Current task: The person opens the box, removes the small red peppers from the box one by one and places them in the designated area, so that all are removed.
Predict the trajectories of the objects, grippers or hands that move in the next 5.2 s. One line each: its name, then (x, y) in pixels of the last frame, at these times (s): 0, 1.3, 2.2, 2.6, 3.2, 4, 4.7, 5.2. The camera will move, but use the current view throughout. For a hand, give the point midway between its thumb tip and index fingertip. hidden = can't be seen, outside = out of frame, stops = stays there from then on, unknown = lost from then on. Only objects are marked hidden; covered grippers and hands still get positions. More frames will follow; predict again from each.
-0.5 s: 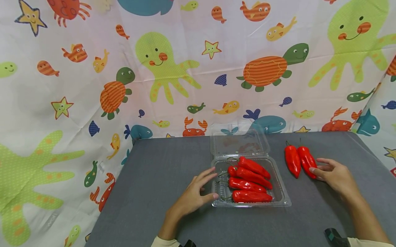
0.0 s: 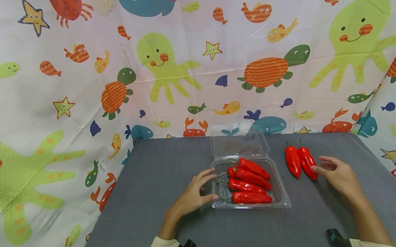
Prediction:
right hand: (316, 162) (290, 157) (268, 166) (264, 168) (255, 169) stops

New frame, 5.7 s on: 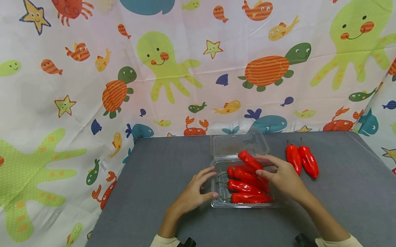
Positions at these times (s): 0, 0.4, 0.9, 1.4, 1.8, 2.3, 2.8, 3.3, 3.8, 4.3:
small red pepper: (253, 164) (261, 161) (275, 159) (287, 156) (299, 155) (311, 155) (320, 155) (325, 158) (328, 162) (327, 162)
right hand: (257, 165) (266, 160) (280, 156) (291, 153) (301, 154) (314, 154) (322, 157) (328, 160) (331, 163) (332, 164)

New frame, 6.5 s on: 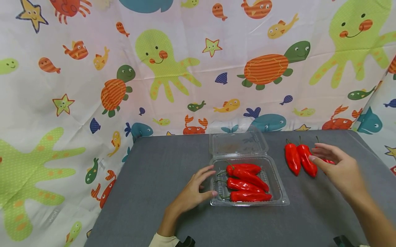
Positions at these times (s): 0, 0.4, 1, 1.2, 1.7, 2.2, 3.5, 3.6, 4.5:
right hand: (311, 149) (298, 150) (279, 157) (273, 160) (261, 166) (252, 171) (250, 178) (250, 178) (251, 172)

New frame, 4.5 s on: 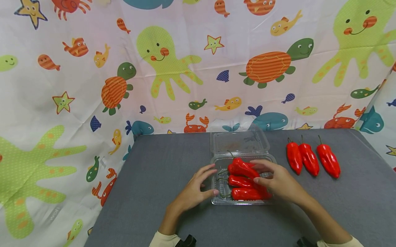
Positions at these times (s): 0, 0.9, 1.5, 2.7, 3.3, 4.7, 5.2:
small red pepper: (249, 171) (265, 162) (280, 157) (324, 153) (343, 157) (347, 161) (348, 161)
right hand: (253, 171) (270, 162) (286, 158) (327, 156) (349, 159) (358, 167) unknown

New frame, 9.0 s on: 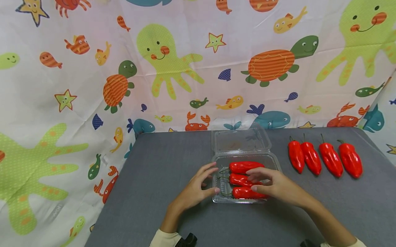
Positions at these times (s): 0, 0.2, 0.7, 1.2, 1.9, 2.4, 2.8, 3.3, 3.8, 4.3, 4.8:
small red pepper: (250, 193) (250, 193) (250, 193) (249, 193) (247, 194) (247, 192) (249, 187) (252, 179) (263, 175) (279, 175) (295, 179)
right hand: (250, 180) (249, 181) (249, 185) (250, 189) (250, 191) (250, 189) (253, 185) (258, 177) (268, 170) (286, 167) (300, 173)

